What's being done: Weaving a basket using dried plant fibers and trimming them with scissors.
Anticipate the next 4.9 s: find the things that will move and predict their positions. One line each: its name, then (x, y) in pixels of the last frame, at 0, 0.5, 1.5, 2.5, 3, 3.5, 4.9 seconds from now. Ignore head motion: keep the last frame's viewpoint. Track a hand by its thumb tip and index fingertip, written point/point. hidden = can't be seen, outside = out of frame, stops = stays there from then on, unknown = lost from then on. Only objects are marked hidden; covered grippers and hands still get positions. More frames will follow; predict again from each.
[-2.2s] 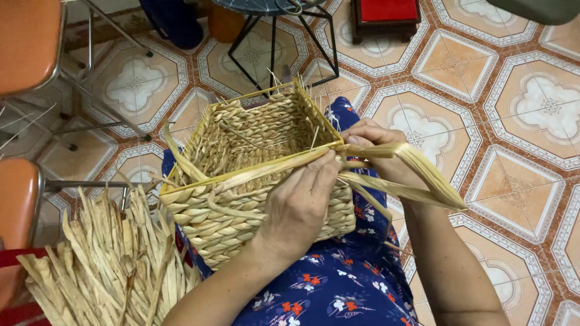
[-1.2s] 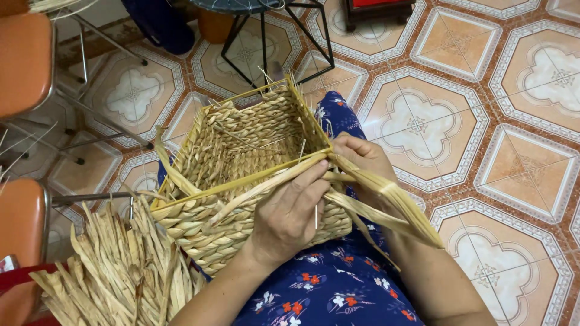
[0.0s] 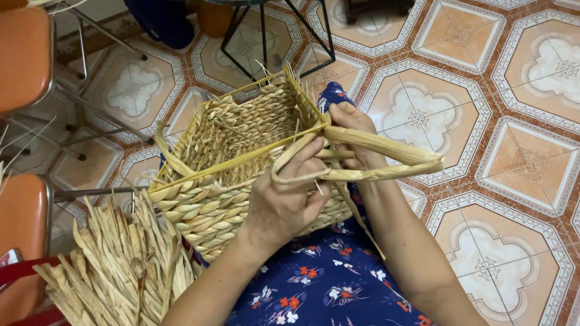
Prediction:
woven rectangular basket: (249, 168) (248, 171) (247, 170) (255, 187) (257, 174) (256, 181) (247, 191)
long wide dried fiber strand: (399, 152) (387, 144) (371, 146) (339, 114) (388, 94) (413, 84) (355, 137)
left hand: (326, 185)/(320, 171) (320, 179)/(314, 156) (319, 177)/(318, 158) (322, 178)/(318, 162) (317, 153)/(307, 142) (307, 153)/(304, 147) (315, 146)/(314, 153)
right hand: (334, 108)/(334, 118) (338, 98)/(332, 109) (355, 71)/(349, 85) (364, 81)/(363, 85) (452, 44)/(444, 50) (521, 17)/(504, 29) (363, 135)/(357, 126)

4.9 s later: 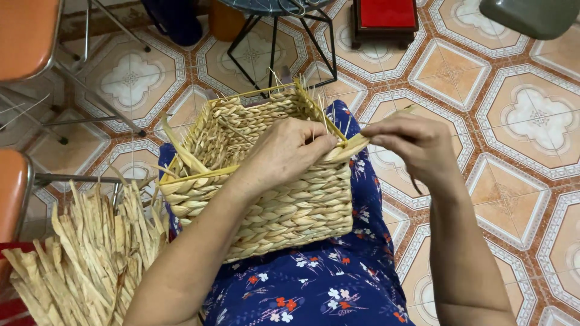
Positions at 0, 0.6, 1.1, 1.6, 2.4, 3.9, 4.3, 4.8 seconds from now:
woven rectangular basket: (258, 174) (262, 163) (276, 158) (267, 141) (246, 142) (246, 166) (244, 162) (249, 165)
large metal scissors with gold handles: (295, 5) (295, 5) outside outside (414, 97) (371, 116) (323, 201) (321, 199)
long wide dried fiber strand: (367, 139) (379, 133) (379, 133) (379, 133) (379, 133) (379, 133) (379, 133) (385, 130)
left hand: (333, 139)/(327, 148) (273, 174)/(267, 154) (293, 197)/(287, 187) (279, 180)/(273, 169) (269, 151)/(268, 121) (287, 101)/(285, 79) (286, 177)/(298, 152) (285, 185)/(304, 155)
right hand: (374, 139)/(369, 130) (372, 65)/(362, 67) (315, 11)/outside (310, 18)/outside (459, 166)/(440, 103) (408, 154)/(389, 117) (354, 219)/(347, 173) (355, 222)/(334, 176)

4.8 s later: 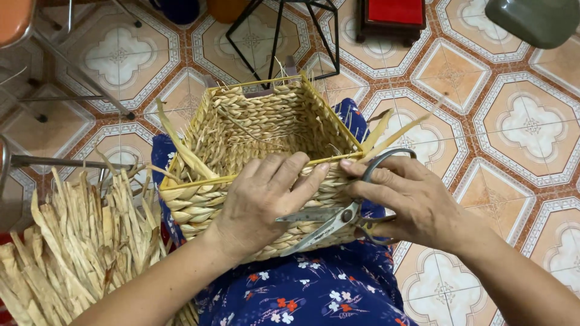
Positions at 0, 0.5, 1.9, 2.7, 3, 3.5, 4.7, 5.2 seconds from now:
woven rectangular basket: (263, 168) (268, 169) (263, 174) (261, 166) (253, 166) (250, 165) (246, 167) (251, 169)
large metal scissors with gold handles: (349, 216) (353, 205) (439, 128) (491, 127) (527, 182) (437, 210) (337, 202) (451, 169)
long wide dried fiber strand: (402, 143) (412, 141) (389, 160) (390, 146) stops
left hand: (298, 192)/(322, 163) (309, 198)/(322, 162) (329, 169)/(332, 162) (311, 182)/(307, 174) (309, 188)/(313, 176) (271, 182)/(266, 173) (298, 168)/(303, 161) (231, 128)/(207, 78)
right hand: (364, 232)/(350, 186) (364, 221)/(354, 176) (414, 152)/(422, 112) (490, 136)/(470, 116) (552, 166)/(541, 161) (427, 216)/(439, 190) (366, 215)/(352, 179) (429, 185)/(461, 147)

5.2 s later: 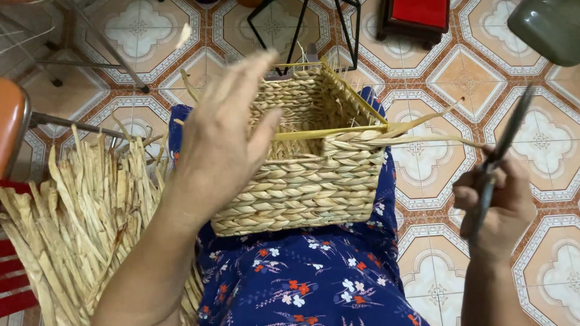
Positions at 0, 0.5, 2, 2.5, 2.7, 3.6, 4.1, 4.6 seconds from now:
woven rectangular basket: (290, 148) (294, 150) (328, 111) (327, 129) (323, 133) (275, 149) (300, 167) (297, 144)
large metal scissors with gold handles: (491, 168) (434, 46) hidden hidden hidden outside stops
long wide dried fiber strand: (426, 139) (426, 139) (426, 139) (430, 138) (448, 139) (385, 75) (307, 175) (274, 209)
left hand: (274, 104)/(264, 49) (329, 165)/(312, 168) (357, 136)/(364, 117) (387, 134)/(390, 114) (382, 139)/(387, 119) (246, 75)/(233, 55) (184, 101)/(182, 79) (195, 129)/(200, 117)
right hand: (451, 188)/(487, 153) (421, 69)/(441, 35) (440, 153)/(445, 136) (397, 156)/(407, 136) (417, 156)/(412, 145) (395, 151)/(392, 140) (426, 146)/(409, 147) (386, 158)/(387, 147)

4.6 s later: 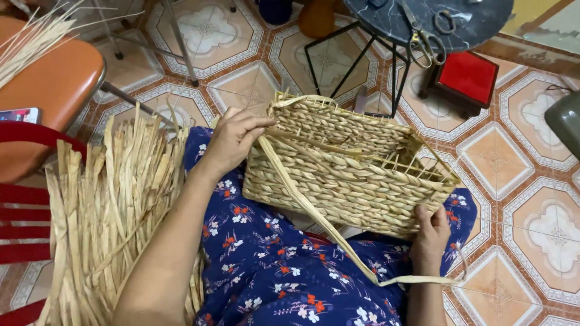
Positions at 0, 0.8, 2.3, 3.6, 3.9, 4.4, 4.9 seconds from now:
long wide dried fiber strand: (326, 226) (348, 211) (384, 188) (386, 170) (386, 173) (377, 170) (396, 161)
left hand: (264, 131)/(272, 121) (267, 129)/(278, 114) (272, 122)/(276, 118) (282, 128)/(293, 122) (293, 130)/(295, 118) (295, 125)/(296, 121) (304, 142)/(307, 138)
right hand: (421, 206)/(423, 196) (316, 146)/(310, 132) (311, 172)/(305, 153) (344, 151)/(338, 144) (343, 153)/(338, 144) (297, 189)/(297, 164) (344, 140)/(345, 121)

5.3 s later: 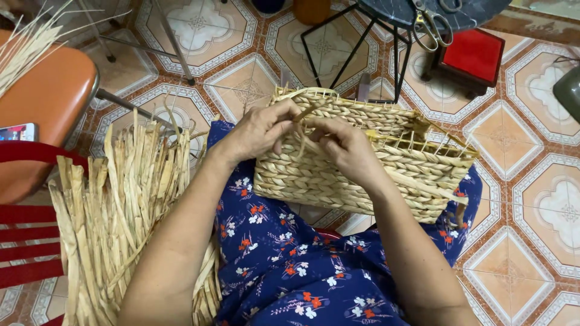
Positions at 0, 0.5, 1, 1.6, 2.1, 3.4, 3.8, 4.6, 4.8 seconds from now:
long wide dried fiber strand: (403, 179) (393, 199) (354, 178) (355, 181) (385, 164) (390, 71) (412, 159) (411, 166) (428, 177)
left hand: (295, 123)/(298, 119) (307, 129)/(307, 125) (299, 132)/(305, 114) (308, 130)/(311, 124) (314, 144)/(320, 131) (310, 121)/(315, 118) (315, 132)/(320, 128) (318, 122)/(320, 115) (331, 144)/(338, 136)
right hand: (326, 140)/(312, 124) (322, 146)/(329, 117) (346, 135)/(344, 125) (359, 150)/(355, 135) (382, 174)/(380, 153) (340, 151)/(325, 132) (379, 151)/(373, 140) (347, 166)/(340, 151) (357, 147)/(351, 139)

